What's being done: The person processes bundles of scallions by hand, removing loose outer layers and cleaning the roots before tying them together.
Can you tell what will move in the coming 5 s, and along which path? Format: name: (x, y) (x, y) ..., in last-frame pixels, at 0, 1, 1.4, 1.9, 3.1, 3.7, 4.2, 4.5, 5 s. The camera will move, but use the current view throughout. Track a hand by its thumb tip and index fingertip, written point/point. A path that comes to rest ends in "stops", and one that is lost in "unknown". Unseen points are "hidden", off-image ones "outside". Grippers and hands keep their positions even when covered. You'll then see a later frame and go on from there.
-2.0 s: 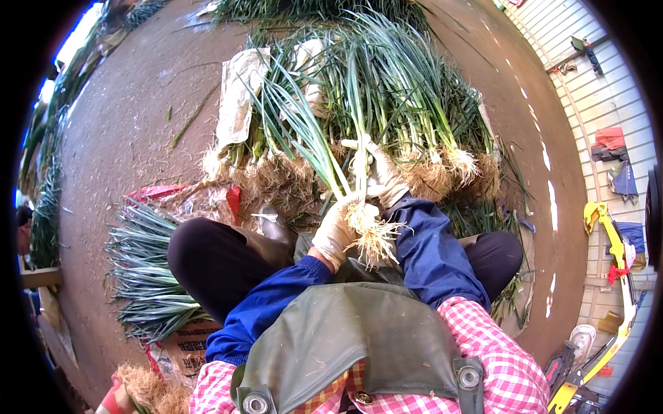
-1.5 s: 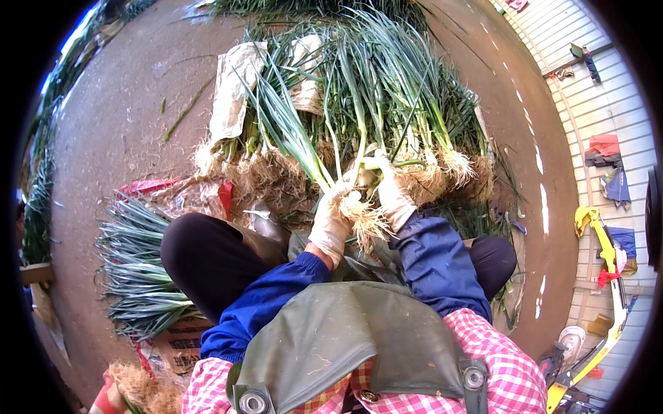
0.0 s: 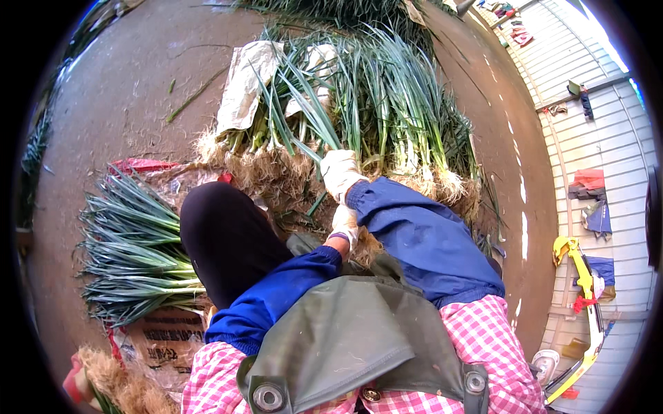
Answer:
bunch of scallions: (331, 145) (335, 159) (329, 149) (341, 157) (344, 162) (335, 159) (346, 169) stops
single thin scallion: hidden hidden (383, 132) (383, 152) (389, 157) (530, 211) hidden hidden hidden
left hand: (364, 206)/(364, 200) (365, 191)/(358, 192) (359, 196)/(362, 190) (369, 194)/(371, 188) (369, 194)/(373, 192) (369, 190)/(373, 192) (377, 208)/(377, 211) (373, 208)/(374, 211) (376, 203)/(378, 201)
right hand: (340, 163)/(348, 161) (409, 177)/(408, 171) (381, 160)/(380, 162) (380, 181)/(372, 180) (376, 173)/(374, 173) (525, 236)/(522, 237) (377, 156)/(383, 166) (382, 152)/(379, 158) (439, 188)/(436, 195)

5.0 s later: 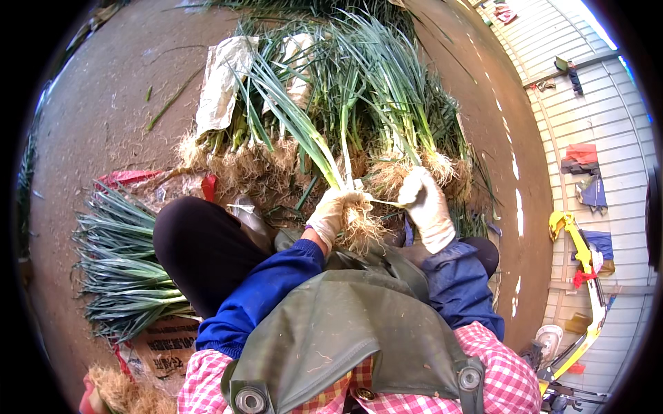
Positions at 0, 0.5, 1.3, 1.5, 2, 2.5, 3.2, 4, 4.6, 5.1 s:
bunch of scallions: (323, 160) (322, 159) (313, 162) (316, 162) (325, 161) (324, 142) (308, 147) (314, 138) (296, 145) (302, 146)
loose clump of scallions: (409, 122) (409, 122) (409, 122) (409, 122) (409, 122) (409, 122) (409, 122) (411, 110) (394, 107) (394, 107)
long scallion leaf: hidden hidden hidden (361, 120) (364, 183) (507, 55) hidden hidden hidden hidden
left hand: (358, 191)/(360, 188) (357, 199)/(356, 202) (348, 208)/(346, 210) (350, 206)/(348, 208) (359, 199)/(360, 203) (360, 169)/(360, 167) (346, 178)/(344, 179) (352, 173)/(350, 172) (333, 171)/(331, 170) (340, 174)/(342, 176)
right hand: (423, 170)/(420, 178) (467, 177)/(470, 188) (363, 113)/(364, 117) (371, 96)/(367, 101) (372, 147)/(359, 146) (550, 63)/(533, 51) (487, 204)/(490, 208) (430, 164)/(432, 166) (362, 228)/(363, 215) (374, 140)/(381, 147)

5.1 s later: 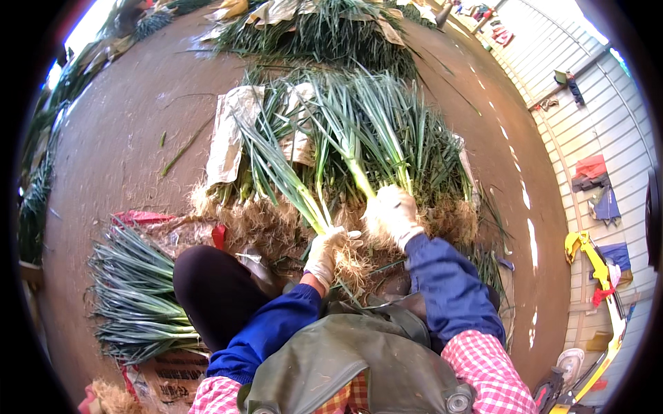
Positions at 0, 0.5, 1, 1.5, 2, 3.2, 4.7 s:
bunch of scallions: (305, 202) (314, 206) (310, 206) (313, 212) (316, 213) (289, 199) (301, 203)
left hand: (340, 229)/(343, 229) (343, 235)/(346, 235) (343, 234)/(345, 235) (349, 240)/(356, 238) (348, 243)/(348, 243) (321, 229)/(326, 233) (333, 231)/(337, 226)
right hand: (374, 193)/(380, 201) (355, 218)/(352, 219) (372, 188)/(376, 185) (354, 194)/(335, 201) (346, 215)/(359, 218) (338, 201)/(331, 208) (490, 245)/(484, 247)

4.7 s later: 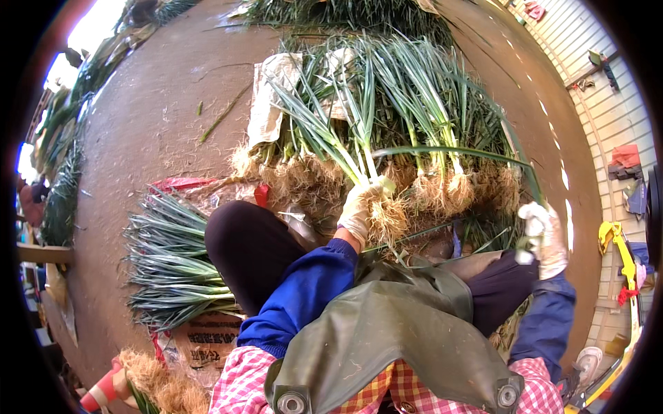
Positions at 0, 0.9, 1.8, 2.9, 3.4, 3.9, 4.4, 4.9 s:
bunch of scallions: (347, 157) (358, 159) (356, 164) (355, 165) (364, 167) (348, 144) (346, 159) (365, 161)
left hand: (379, 185)/(384, 182) (388, 184)/(396, 185) (385, 182)/(388, 183) (386, 192)/(387, 196) (391, 194)/(391, 196) (379, 167)/(384, 162) (373, 175)/(380, 177) (390, 187)/(389, 187)
right hand: (535, 207)/(529, 209) (403, 211)/(407, 219) (373, 223)/(382, 220) (385, 108)/(385, 112) (577, 130)/(578, 141) (423, 209)/(430, 199) (395, 189)/(388, 187) (381, 171)/(397, 176)

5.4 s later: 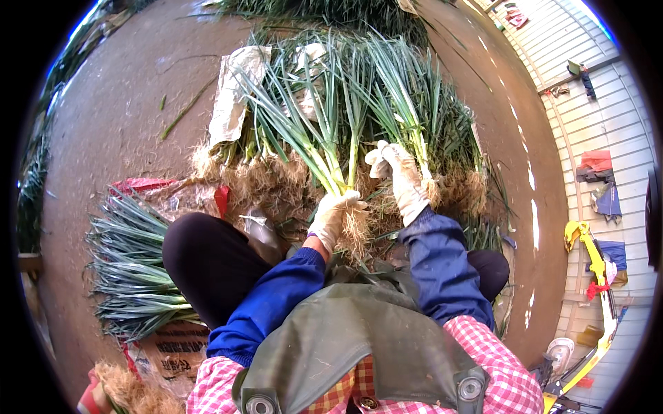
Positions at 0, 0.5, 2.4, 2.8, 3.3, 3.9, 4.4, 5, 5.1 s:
left hand: (356, 194)/(356, 193) (357, 196)/(357, 197) (360, 208)/(360, 193) (354, 205)/(353, 193) (355, 205)/(355, 193) (357, 207)/(353, 190) (357, 209)/(349, 191) (355, 198)/(356, 203) (360, 202)/(362, 205)
right hand: (384, 148)/(374, 160) (370, 141)/(355, 145) (349, 198)/(350, 194) (436, 181)/(423, 181) (436, 204)/(431, 202) (353, 201)/(352, 196) (350, 202)/(348, 202) (396, 173)/(408, 172) (393, 172)/(406, 167)

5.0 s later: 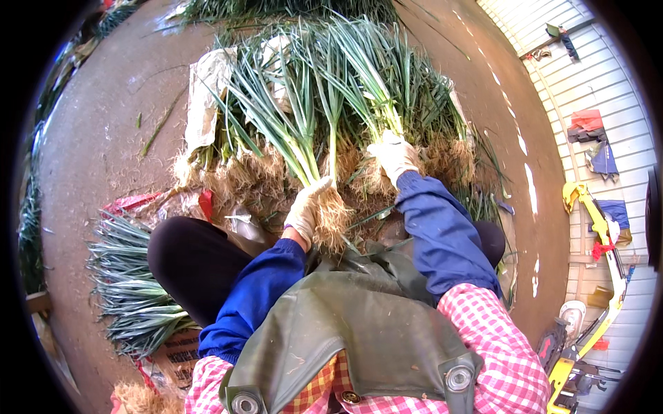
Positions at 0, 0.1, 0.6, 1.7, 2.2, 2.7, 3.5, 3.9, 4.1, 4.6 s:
bunch of scallions: (306, 157) (314, 155) (319, 160) (322, 161) (326, 162) (326, 156) (316, 157) (323, 155) (316, 158) (316, 156)
long scallion leaf: hidden hidden hidden hidden (299, 189) (468, 188) hidden hidden hidden hidden
long scallion leaf: hidden hidden hidden hidden hidden hidden (356, 162) (367, 150) (347, 189) (425, 197)
left hand: (331, 183)/(334, 187) (337, 185)/(340, 189) (338, 189)/(348, 187) (327, 190)/(338, 188) (344, 196)/(355, 189) (348, 182)/(360, 183) (336, 178)/(352, 179) (344, 173)/(355, 174) (339, 179)/(349, 183) (350, 179)/(350, 183)
right hand: (373, 151)/(386, 149) (372, 151)/(384, 145) (344, 161)/(339, 168) (328, 208)/(323, 202) (328, 228)/(324, 221) (480, 217)/(482, 213) (368, 145)/(357, 155) (351, 182)/(344, 178) (364, 204)/(357, 224) (419, 209)/(424, 200)

